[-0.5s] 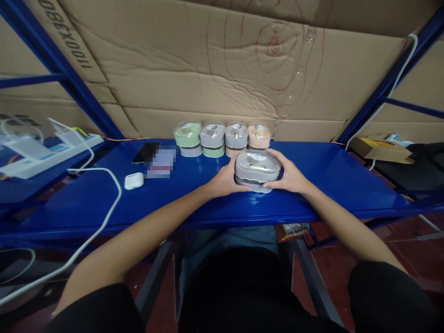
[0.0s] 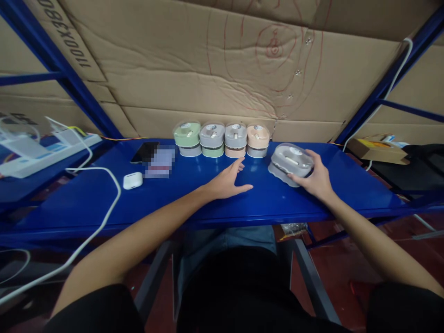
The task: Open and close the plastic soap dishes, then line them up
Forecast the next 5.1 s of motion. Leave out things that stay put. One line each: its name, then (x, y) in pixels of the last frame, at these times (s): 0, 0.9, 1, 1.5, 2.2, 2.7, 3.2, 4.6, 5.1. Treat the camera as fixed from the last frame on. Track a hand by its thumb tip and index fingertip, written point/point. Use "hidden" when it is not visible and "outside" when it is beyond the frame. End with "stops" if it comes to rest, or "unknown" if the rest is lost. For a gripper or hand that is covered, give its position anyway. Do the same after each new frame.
grey soap dish with clear lid: (287, 174) (277, 151) stops
grey soap dish with clear lid: (292, 160) (281, 135) stops
peach soap dish with clear lid: (258, 136) (258, 136) (258, 136) (261, 136) (249, 178) (251, 176) (248, 181) (253, 175) (251, 177)
left hand: (252, 188)/(247, 158) (249, 188)/(249, 162) (249, 187)/(249, 163) (246, 181)/(245, 157) (247, 197)/(246, 159) (245, 187)/(248, 177) (224, 173)/(219, 167) (250, 194)/(240, 155) (247, 195)/(243, 161)
right hand: (286, 175)/(301, 149) (271, 138)/(286, 119) (260, 147)/(267, 122) (266, 151)/(264, 128) (251, 197)/(242, 164) (269, 165)/(270, 155) (271, 177)/(269, 157) (256, 184)/(249, 159) (251, 188)/(243, 166)

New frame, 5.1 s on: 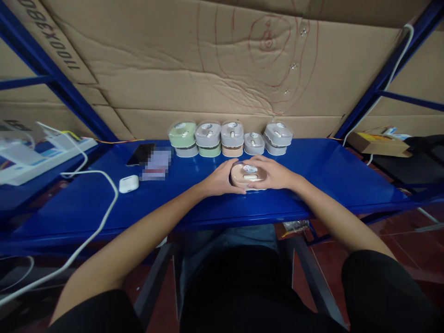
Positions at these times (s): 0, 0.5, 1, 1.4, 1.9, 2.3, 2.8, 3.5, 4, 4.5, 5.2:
peach soap dish with clear lid: (249, 176) (319, 154) (295, 144) stops
grey soap dish with clear lid: (254, 143) (254, 143) (254, 143) (254, 143) (260, 166) (245, 175) (247, 176) (245, 178) (247, 175) stops
left hand: (246, 194)/(240, 160) (246, 188)/(240, 163) (246, 189)/(240, 164) (245, 189)/(241, 164) (245, 189)/(240, 162) (243, 192)/(241, 152) (243, 187)/(246, 176) (225, 168)/(219, 166) (244, 189)/(242, 175) (246, 192)/(239, 153) (246, 193)/(241, 156)
right hand: (249, 187)/(240, 164) (319, 148)/(323, 146) (295, 133)/(297, 133) (262, 140)/(260, 132) (247, 159)/(258, 149) (244, 192)/(232, 157) (260, 166)/(262, 150) (258, 170)/(263, 155) (260, 155)/(268, 140) (244, 190)/(233, 165) (249, 192)/(242, 165)

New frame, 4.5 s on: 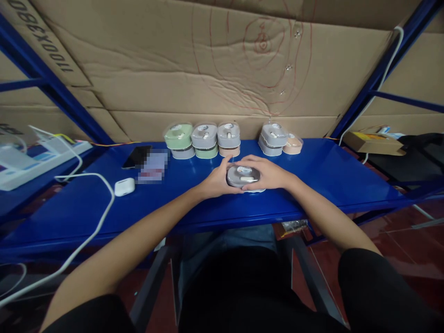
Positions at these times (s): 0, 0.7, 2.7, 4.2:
grey soap dish with clear lid: (271, 149) (271, 149) hidden (251, 150)
grey soap dish with clear lid: (275, 135) (275, 135) hidden (252, 135)
peach soap dish with clear lid: (293, 144) (293, 144) hidden (273, 148)
grey soap dish with clear lid: (245, 177) (247, 177) hidden (274, 134)
grey soap dish with clear lid: (229, 135) (229, 135) (229, 135) (237, 170)
left hand: (244, 193)/(236, 154) (244, 193)/(238, 157) (243, 190)/(241, 162) (234, 184)/(230, 150)
right hand: (242, 191)/(230, 166) (246, 193)/(240, 166) unknown

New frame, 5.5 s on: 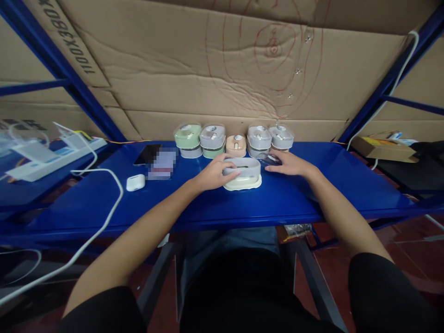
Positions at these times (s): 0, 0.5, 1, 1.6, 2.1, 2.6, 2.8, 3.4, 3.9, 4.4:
grey soap dish with clear lid: (242, 172) (242, 178) (247, 174) (247, 176) (251, 175) (249, 176) (251, 176) (315, 153) (298, 148) (298, 147)
left hand: (239, 173)/(237, 172) (227, 169)/(222, 166) (244, 188)/(243, 173) (240, 191)/(244, 170) (248, 194)/(241, 155) (248, 194)/(241, 158) (247, 194)/(242, 159) (246, 188)/(243, 163) (246, 188)/(243, 164) (223, 160)/(227, 156)

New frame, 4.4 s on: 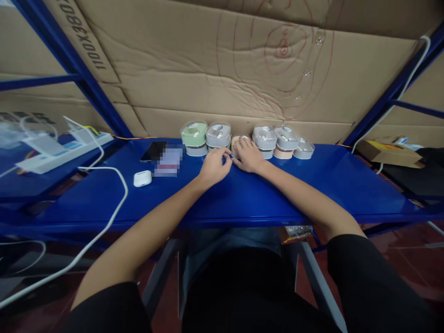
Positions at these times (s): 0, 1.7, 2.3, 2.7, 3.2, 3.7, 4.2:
peach soap dish with clear lid: (240, 147) (251, 181) (254, 178) stops
left hand: (229, 159)/(233, 155) (234, 168)/(229, 165) (248, 194)/(252, 168) (250, 193)/(252, 168) (251, 190)/(246, 159) (255, 191)/(245, 152) (252, 196)/(248, 157)

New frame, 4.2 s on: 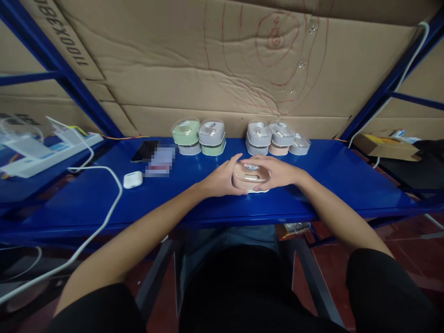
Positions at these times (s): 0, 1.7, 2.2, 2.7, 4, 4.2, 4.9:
grey soap dish with clear lid: (257, 148) (244, 148) (237, 149) stops
grey soap dish with clear lid: (259, 134) (245, 133) (237, 133) stops
peach soap dish with clear lid: (279, 149) (265, 150) (258, 150) stops
grey soap dish with clear lid: (281, 134) (267, 134) (260, 134) stops
grey soap dish with clear lid: (299, 144) (285, 145) (280, 144) stops
peach soap dish with clear lid: (250, 176) (302, 144) (298, 144) stops
grey soap dish with clear lid: (212, 132) (212, 132) (213, 131) (212, 132) (242, 175) (243, 179) (245, 179)
left hand: (247, 195)/(243, 154) (233, 163)/(232, 146) (225, 138)/(208, 119) (220, 140)/(196, 116) (232, 170)/(233, 168) (223, 167)/(220, 165) (240, 193)/(243, 173)
right hand: (254, 191)/(238, 164) (304, 137)/(304, 136) unknown

